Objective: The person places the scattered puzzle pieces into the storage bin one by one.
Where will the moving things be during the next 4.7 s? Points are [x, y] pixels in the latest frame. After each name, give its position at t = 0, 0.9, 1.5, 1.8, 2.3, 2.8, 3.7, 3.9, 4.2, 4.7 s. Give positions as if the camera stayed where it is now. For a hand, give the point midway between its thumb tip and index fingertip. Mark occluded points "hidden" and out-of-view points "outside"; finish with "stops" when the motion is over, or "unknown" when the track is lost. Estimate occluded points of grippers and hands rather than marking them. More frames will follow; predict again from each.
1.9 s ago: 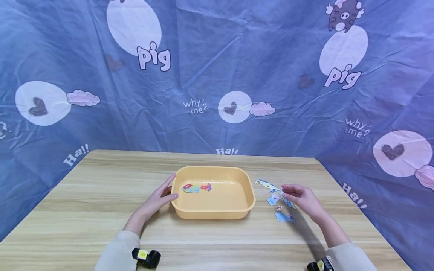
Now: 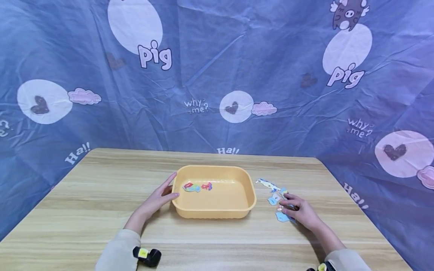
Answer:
small pink puzzle piece: [280, 209] [280, 209] [280, 209] [279, 209] [278, 207] [279, 208] [281, 204] [281, 201] [281, 196] [276, 190]
right hand: [286, 208] [288, 210] [287, 210] [286, 210] [285, 209] [286, 210] [289, 207] [289, 204] [289, 200] [284, 193]

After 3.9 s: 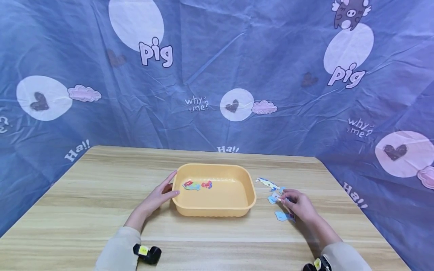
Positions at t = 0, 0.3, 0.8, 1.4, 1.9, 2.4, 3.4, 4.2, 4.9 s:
small pink puzzle piece: [279, 199] [279, 194] [275, 188] [268, 179] [260, 171] [251, 167] [230, 166] [220, 168] [218, 172]
right hand: [287, 202] [287, 198] [282, 191] [274, 182] [267, 174] [258, 170] [236, 169] [227, 171] [224, 175]

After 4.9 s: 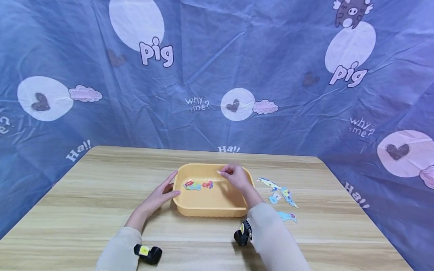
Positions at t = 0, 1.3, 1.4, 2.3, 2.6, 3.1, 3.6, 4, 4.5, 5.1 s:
small pink puzzle piece: [219, 172] [220, 177] [220, 177] [220, 182] stops
right hand: [225, 175] [226, 179] [227, 179] [226, 185] [226, 186] [226, 185] [225, 180] [227, 174] [238, 167] [261, 167]

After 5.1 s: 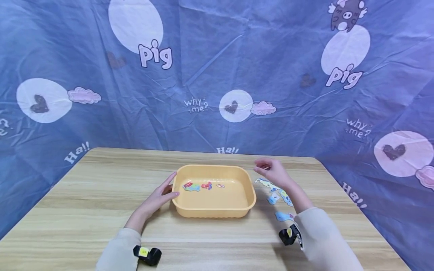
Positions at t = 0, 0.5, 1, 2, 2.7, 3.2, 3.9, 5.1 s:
long white and blue whale puzzle piece: [268, 184] [268, 184] [268, 184] [268, 184] [268, 184] [268, 184] [268, 183] [267, 167]
right hand: [259, 168] [272, 172] [280, 179] [278, 189] [277, 190] [277, 191] [277, 190] [275, 173]

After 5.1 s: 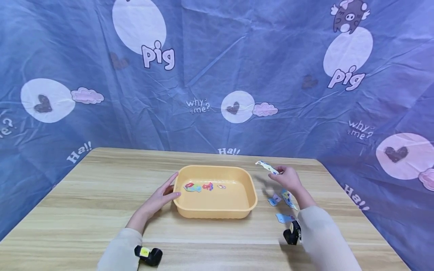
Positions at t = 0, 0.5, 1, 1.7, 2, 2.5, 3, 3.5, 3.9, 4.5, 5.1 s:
long white and blue whale puzzle piece: [269, 168] [259, 159] [245, 155] [230, 158] [222, 162] [210, 168] [206, 174] [201, 180] [199, 185] [194, 192] [194, 195]
right hand: [277, 174] [267, 165] [255, 160] [238, 163] [229, 167] [217, 175] [213, 180] [208, 185] [206, 191] [202, 198] [203, 201]

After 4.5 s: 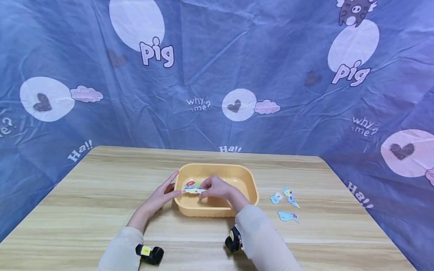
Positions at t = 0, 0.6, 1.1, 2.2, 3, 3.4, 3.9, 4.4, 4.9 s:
right hand: [203, 197] [204, 200] [203, 200] [202, 199] [204, 186] [212, 177] [226, 171] [246, 168] [269, 173]

